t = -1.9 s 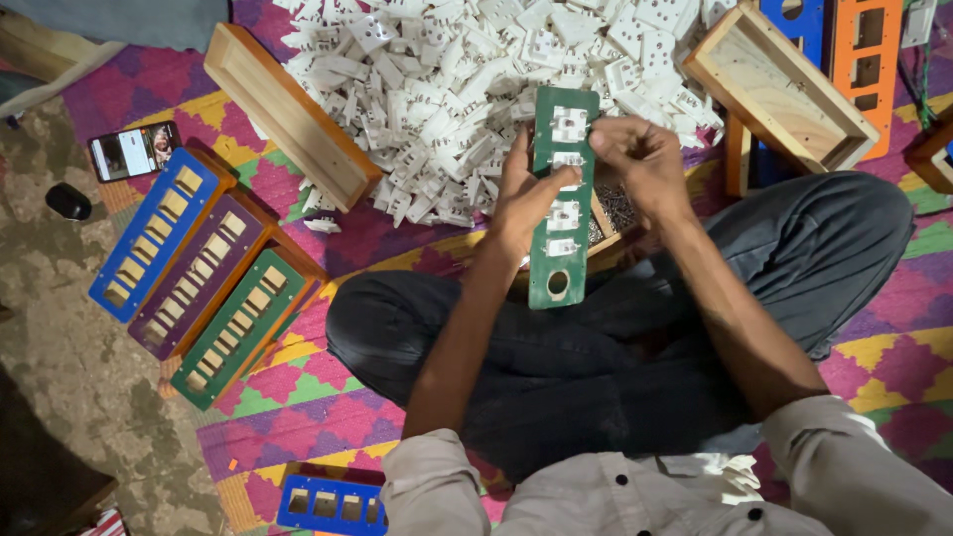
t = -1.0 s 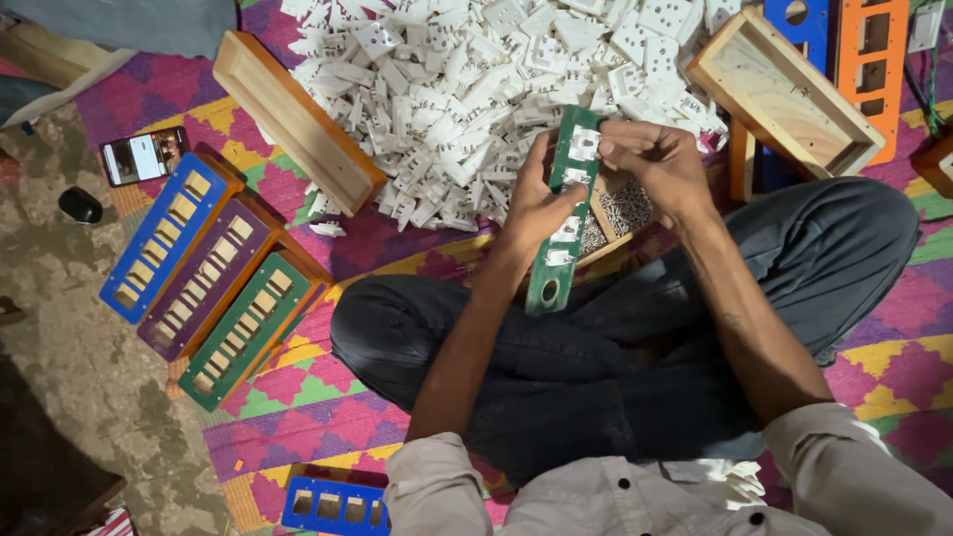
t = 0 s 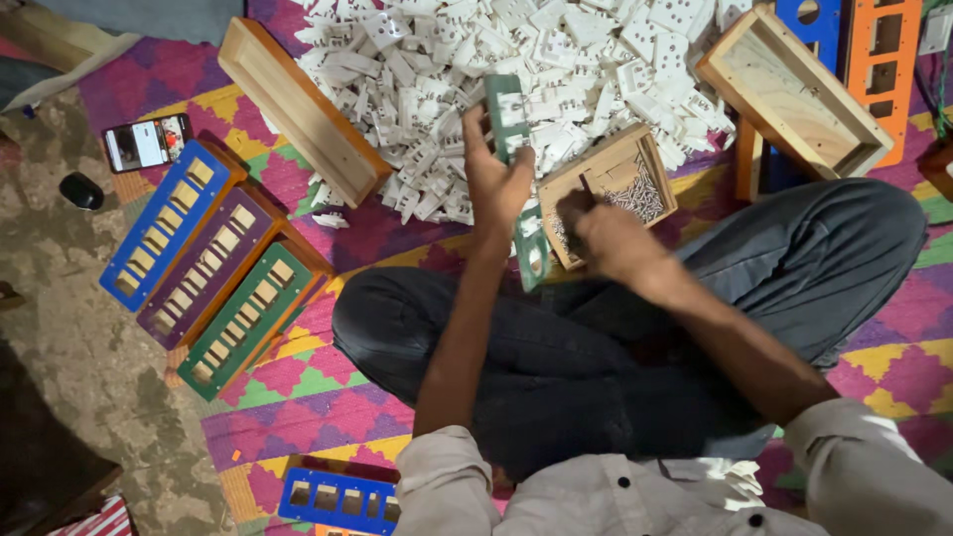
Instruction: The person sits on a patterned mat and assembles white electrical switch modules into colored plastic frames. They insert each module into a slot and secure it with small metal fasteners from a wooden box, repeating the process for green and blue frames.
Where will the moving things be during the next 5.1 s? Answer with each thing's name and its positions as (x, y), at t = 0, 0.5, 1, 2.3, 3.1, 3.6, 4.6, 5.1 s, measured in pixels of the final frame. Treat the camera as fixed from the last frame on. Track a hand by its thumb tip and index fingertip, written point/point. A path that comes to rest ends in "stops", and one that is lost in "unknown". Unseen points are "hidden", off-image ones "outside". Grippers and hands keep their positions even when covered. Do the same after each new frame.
green switch frame: (518, 182) (560, 202) (568, 214) (564, 206) (560, 207) (558, 189) (727, 78) (571, 127)
open wooden box with orange sides: (792, 98) (792, 98) (792, 98) (792, 98) (792, 98) (792, 98) (710, 77) (559, 127)
left hand: (528, 148)/(497, 105) (576, 177)/(560, 124) (582, 183)/(570, 137) (581, 184)/(555, 119) (573, 173)/(570, 143) (566, 160)/(540, 123) (605, 158)/(587, 135) (511, 124)/(528, 115)
right hand: (582, 244)/(585, 231) (602, 143)/(596, 137) (597, 150)/(603, 147) (603, 149)/(597, 141) (588, 163)/(594, 136) (604, 169)/(593, 148) (728, 150)/(770, 40) (601, 165)/(610, 164)

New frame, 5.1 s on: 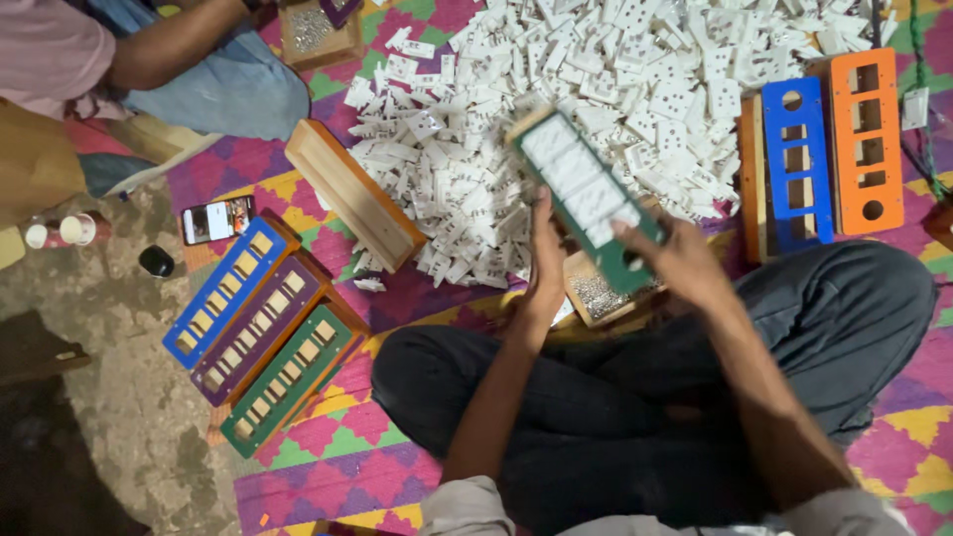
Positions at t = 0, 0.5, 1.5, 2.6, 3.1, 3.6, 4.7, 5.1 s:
blue switch frame: (798, 164) (798, 164) (784, 182) (509, 184) (509, 174) (531, 178) (550, 154) (573, 150)
white socket module: hidden hidden hidden hidden (595, 200) (596, 202) (569, 206) (584, 210)
left hand: (535, 196)/(550, 188) (545, 200)/(575, 213) (648, 248)/(636, 242) (507, 195)/(542, 181) (507, 196)/(530, 179) (522, 198)/(553, 178) (590, 218)/(575, 200) (603, 223)/(585, 197)
right hand: (617, 229)/(625, 228) (733, 66)/(767, 39) (737, 183)/(773, 169) (652, 124)/(657, 112) (635, 183)/(632, 171) (604, 204)/(601, 188) (649, 269)/(647, 253) (635, 210)/(629, 205)

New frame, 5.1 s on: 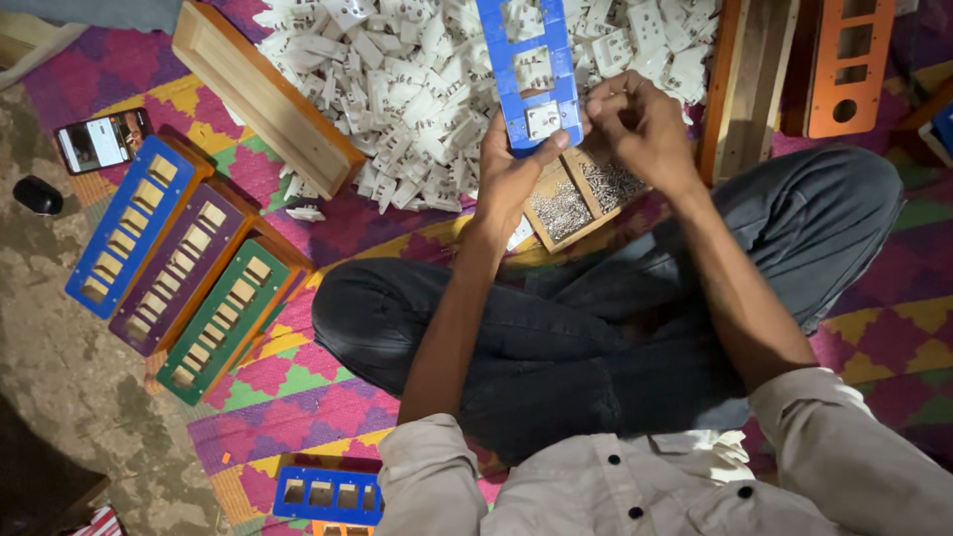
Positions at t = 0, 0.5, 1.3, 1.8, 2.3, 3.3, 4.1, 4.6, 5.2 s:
blue switch frame: (524, 30) (544, 38) (526, 39) (525, 44) (557, 50) (522, 47) (513, 48) (588, 72) (536, 59)
white socket module: (542, 119) (554, 125) (539, 117) (530, 118) (551, 123) (532, 115) (532, 131) (567, 157) (541, 146)
white switch module: hidden hidden hidden hidden hidden hidden (656, 108) (574, 118) (538, 110)
left hand: (564, 134)/(543, 102) (576, 144)/(558, 105) (556, 134)/(534, 100) (547, 133)/(537, 108) (567, 137)/(551, 102) (544, 131)/(533, 104) (553, 116)/(529, 104) (590, 142)/(561, 87) (559, 126)/(542, 97)
right hand: (600, 117)/(593, 111) (589, 124)/(582, 121) (581, 213)/(582, 205) (581, 148)/(577, 146) (578, 131)/(574, 126) (552, 147)/(553, 121) (650, 110)/(673, 93) (600, 100)/(580, 111) (610, 159)/(607, 149)

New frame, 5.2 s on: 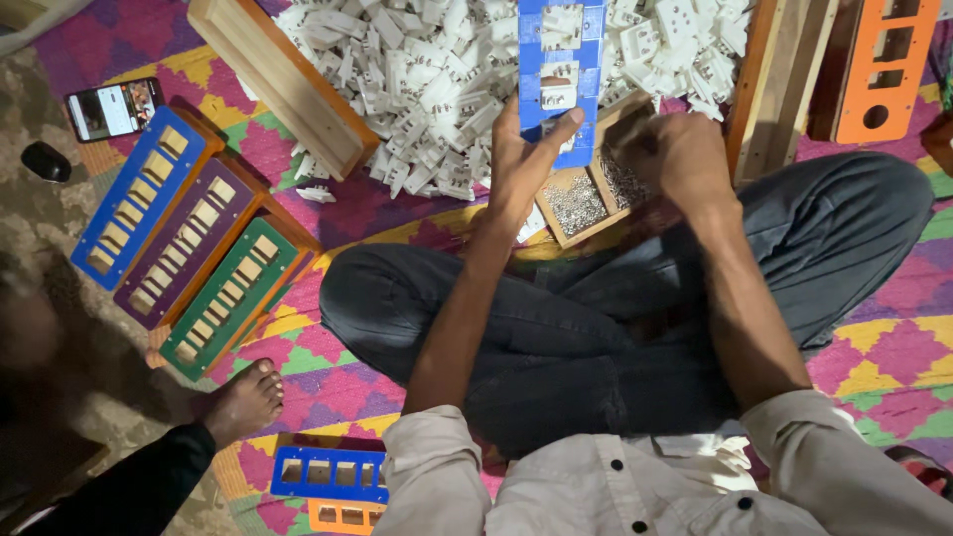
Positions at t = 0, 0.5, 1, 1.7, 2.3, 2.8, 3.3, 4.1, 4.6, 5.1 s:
blue switch frame: (560, 45) (568, 51) (557, 44) (605, 59) (607, 61) (598, 63) (607, 62) (530, 58) (580, 64) (589, 65)
white socket module: (558, 136) (564, 143) (555, 137) (587, 152) (582, 149) (577, 150) (582, 150) (550, 140) (569, 146) (575, 146)
white switch module: (558, 98) (563, 104) (554, 99) (592, 115) (590, 113) (586, 113) (591, 116) (539, 103) (575, 114) (580, 115)
left hand: (578, 116)/(563, 85) (584, 124)/(571, 96) (574, 121)/(559, 91) (608, 135)/(600, 104) (604, 134)/(590, 98) (602, 129)/(592, 100) (605, 133)/(595, 100) (555, 118)/(541, 93) (582, 129)/(570, 98) (585, 133)/(576, 102)
right hand: (627, 153)/(625, 144) (637, 130)/(618, 128) (635, 160)/(642, 138) (624, 116)/(615, 109) (645, 85)/(617, 118) (629, 94)/(608, 111) (627, 99)/(607, 129) (578, 214)/(574, 208) (601, 124)/(599, 115) (606, 123)/(602, 119)

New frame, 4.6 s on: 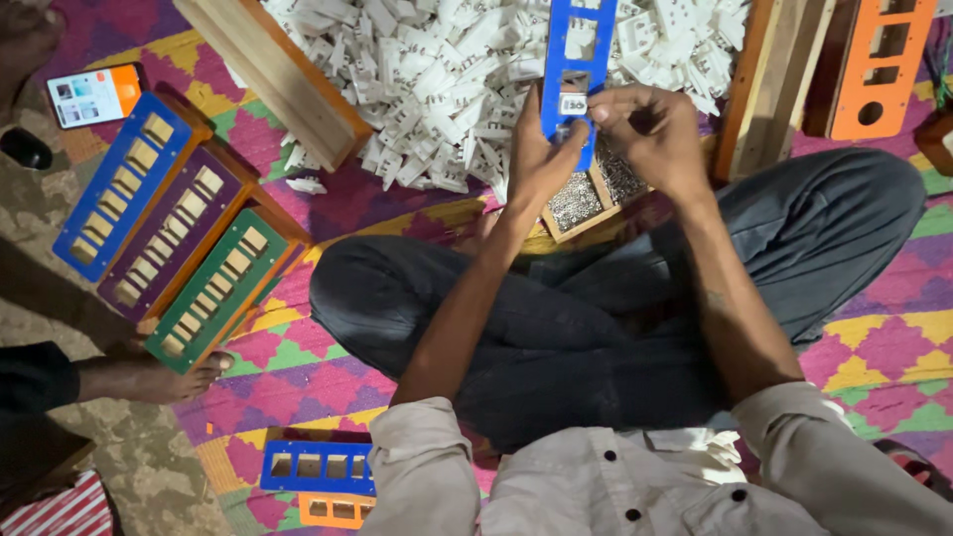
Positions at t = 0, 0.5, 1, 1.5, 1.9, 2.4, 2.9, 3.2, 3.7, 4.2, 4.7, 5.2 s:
blue switch frame: (579, 52) (588, 54) (556, 57) (553, 50) (537, 48) (541, 45) (591, 58) (583, 57) (564, 57) (559, 46) (465, 40) (532, 34)
white socket module: (567, 137) (573, 137) (558, 145) (553, 136) (550, 134) (550, 134) (571, 143) (569, 145) (561, 146) (559, 140) (509, 120) (549, 130)
white switch module: (573, 104) (579, 105) (556, 104) (553, 100) (543, 95) (546, 96) (578, 111) (574, 109) (561, 106) (557, 97) (491, 90) (540, 90)
left hand: (581, 120)/(569, 87) (584, 124)/(575, 92) (568, 118)/(564, 96) (565, 110)/(553, 83) (558, 109)/(547, 84) (559, 110)/(551, 87) (588, 124)/(573, 100) (584, 125)/(577, 100) (571, 120)/(570, 99) (565, 114)/(557, 88) (516, 100)/(489, 75) (562, 104)/(543, 75)
right hand: (600, 114)/(598, 105) (605, 113)/(601, 109) (578, 131)/(596, 116) (600, 163)/(604, 159) (583, 204)/(573, 191) (599, 180)/(587, 173) (600, 122)/(596, 112) (606, 118)/(597, 109) (584, 130)/(600, 122) (590, 138)/(596, 107) (586, 57)/(616, 53) (645, 63)/(653, 38)

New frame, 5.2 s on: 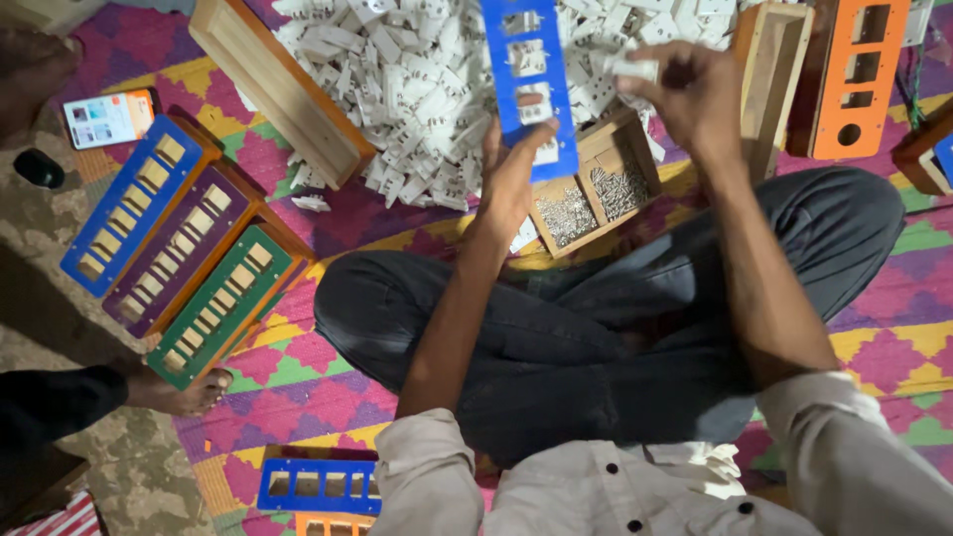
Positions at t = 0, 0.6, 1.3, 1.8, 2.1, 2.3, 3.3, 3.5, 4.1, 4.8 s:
blue switch frame: (527, 63) (572, 73) (565, 76) (591, 84) (610, 87) (610, 86) (513, 73) (522, 81) (583, 92) (563, 87)
white socket module: (543, 150) (557, 166) (556, 165) (570, 173) (574, 171) (575, 170) (527, 156) (534, 159) (563, 172) (556, 171)
white switch module: (535, 113) (561, 127) (559, 125) (577, 134) (586, 136) (587, 135) (520, 118) (527, 124) (570, 139) (559, 132)
white switch module: (633, 69) (564, 106) (563, 103) (583, 112) (597, 117) (595, 116) (517, 98) (526, 104) (577, 121) (560, 111)
left hand: (556, 126)/(538, 100) (572, 147)/(559, 101) (573, 144)/(561, 106) (590, 156)/(582, 112) (596, 156)/(589, 101) (596, 157)/(587, 102) (534, 132)/(510, 90) (543, 138)/(517, 94) (578, 154)/(568, 107) (567, 153)/(557, 112)
right hand: (633, 89)/(639, 67) (637, 132)/(625, 82) (640, 170)/(622, 151) (608, 131)/(599, 125) (625, 104)/(598, 111) (627, 103)/(600, 116) (569, 228)/(572, 218) (573, 216)/(569, 202) (598, 123)/(592, 119) (588, 141)/(595, 122)

